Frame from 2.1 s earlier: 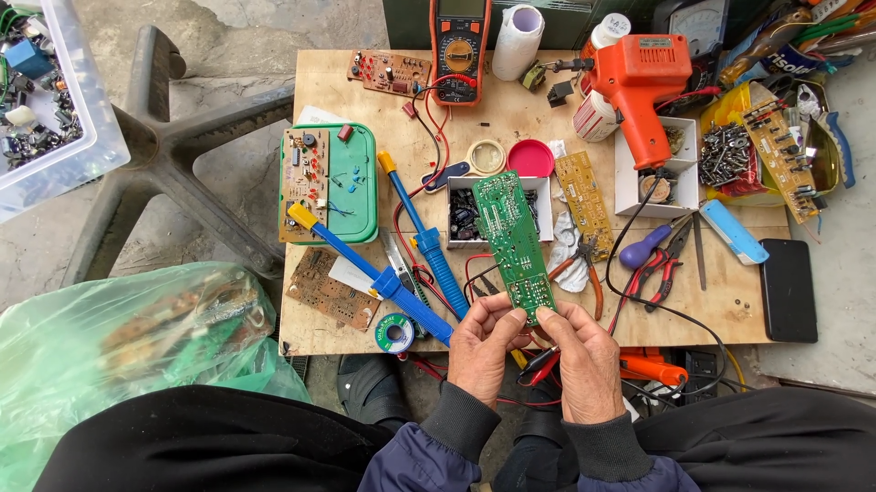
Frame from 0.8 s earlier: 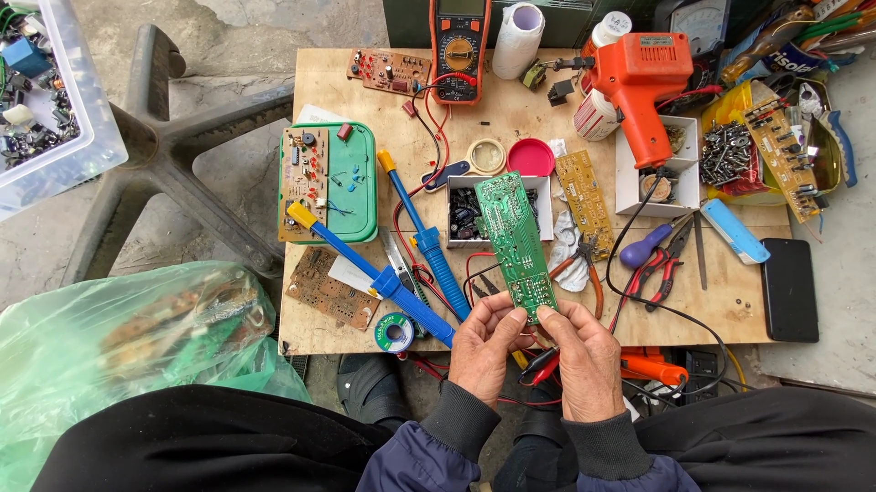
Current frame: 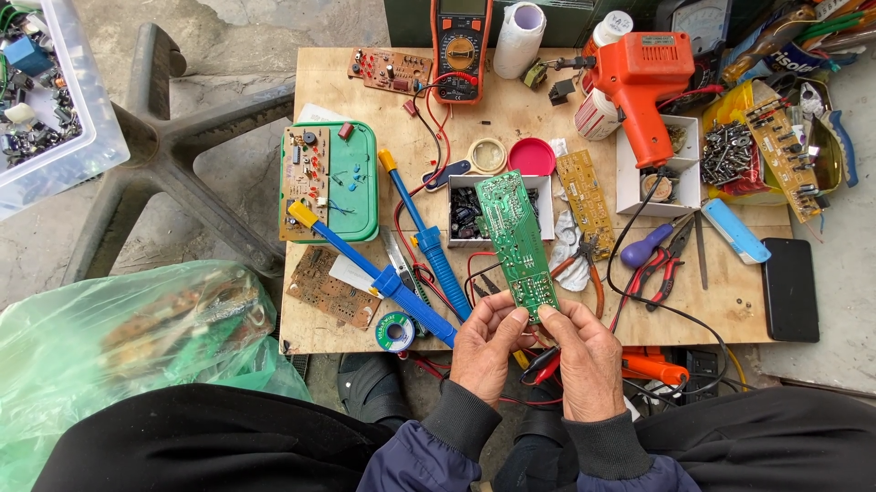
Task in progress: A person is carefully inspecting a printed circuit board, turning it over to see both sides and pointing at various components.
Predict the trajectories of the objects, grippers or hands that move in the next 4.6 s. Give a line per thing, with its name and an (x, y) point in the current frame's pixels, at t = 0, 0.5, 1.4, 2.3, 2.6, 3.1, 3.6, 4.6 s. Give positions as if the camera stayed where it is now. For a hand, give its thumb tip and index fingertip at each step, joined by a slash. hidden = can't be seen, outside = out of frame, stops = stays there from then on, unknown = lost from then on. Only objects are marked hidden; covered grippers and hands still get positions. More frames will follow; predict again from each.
right hand: (546, 310)/(538, 303) (545, 310)/(538, 302) (544, 309)/(537, 300) (543, 308)/(537, 301) (544, 310)/(536, 301) (545, 310)/(536, 301) (545, 309)/(536, 302) (567, 308)/(551, 297)

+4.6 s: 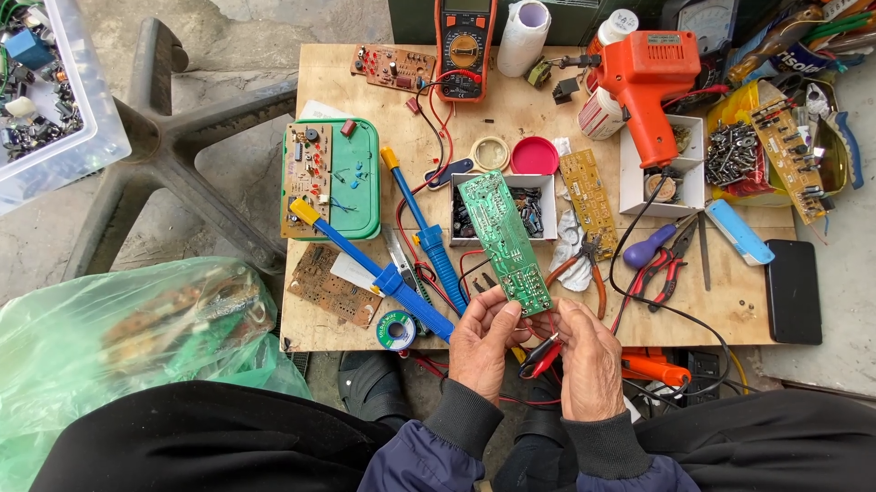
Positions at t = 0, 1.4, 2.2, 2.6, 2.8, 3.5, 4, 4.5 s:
green printed circuit board: (504, 243) (506, 238) (459, 230) (471, 228) (477, 227) (483, 227) (490, 229) (491, 229)
left hand: (514, 307)/(510, 290) (509, 312)/(504, 284) (477, 305)/(467, 279) (480, 301)/(479, 275) (484, 300)/(483, 273) (493, 302)/(489, 275) (499, 304)/(495, 276) (500, 306)/(496, 278)
right hand: (569, 308)/(553, 297) (547, 305)/(538, 303) (509, 290)/(502, 285) (517, 292)/(514, 286) (520, 291)/(516, 285) (530, 293)/(524, 285) (536, 294)/(529, 288) (537, 295)/(530, 289)

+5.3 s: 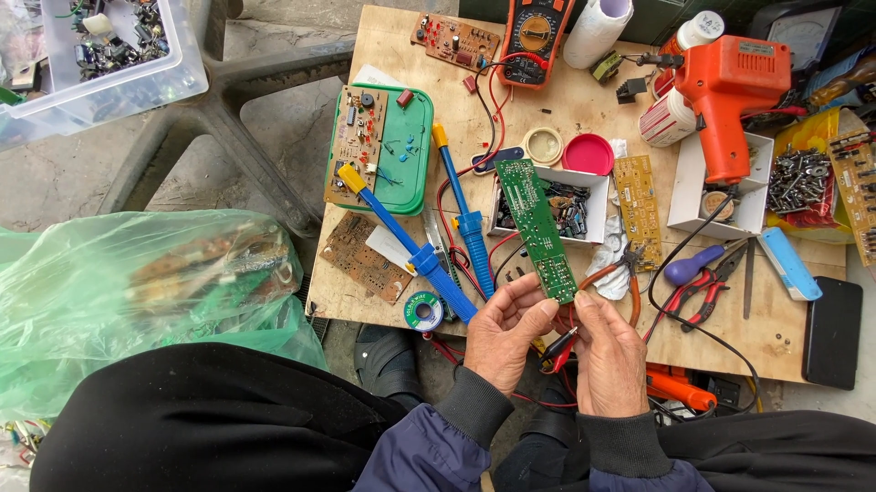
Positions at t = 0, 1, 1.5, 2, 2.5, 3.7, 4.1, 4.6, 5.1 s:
left hand: (552, 310)/(540, 279) (569, 313)/(554, 274) (548, 304)/(542, 275) (541, 301)/(539, 277) (540, 302)/(541, 278) (528, 292)/(528, 286) (529, 294)/(529, 286) (527, 295)/(526, 290) (528, 294)/(527, 283)
right hand: (581, 299)/(569, 289) (585, 298)/(575, 291) (584, 300)/(575, 293) (581, 299)/(579, 292) (581, 302)/(579, 283) (563, 306)/(568, 286) stops

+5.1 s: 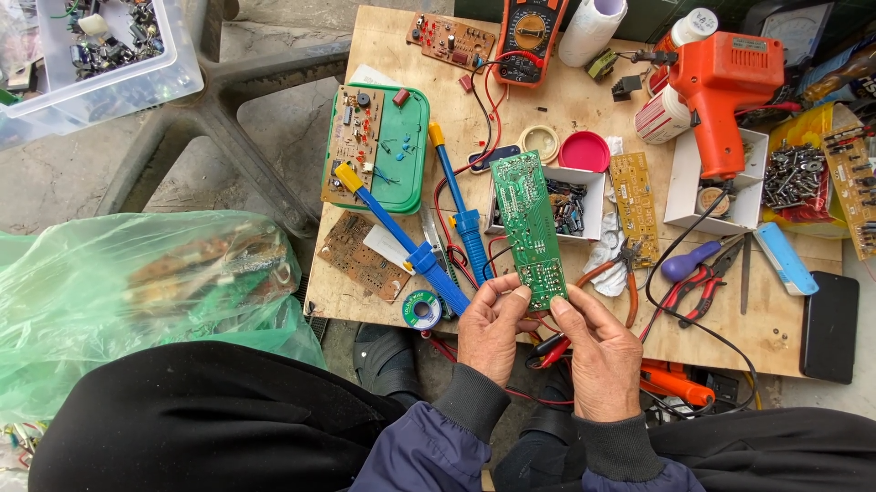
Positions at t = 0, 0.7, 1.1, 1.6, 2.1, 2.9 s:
green printed circuit board: (528, 230) (529, 230) (534, 231) (534, 230) (536, 226) (561, 226)
left hand: (524, 291)/(523, 280) (517, 288)/(527, 281) (532, 294)/(531, 282) (532, 294)/(531, 283) (532, 293)/(533, 283) (558, 298)/(565, 277)
right hand: (557, 302)/(560, 283) (558, 303)/(564, 283) (564, 301)/(568, 282) (557, 308)/(561, 278) (554, 310)/(550, 279) (577, 309)/(577, 275)

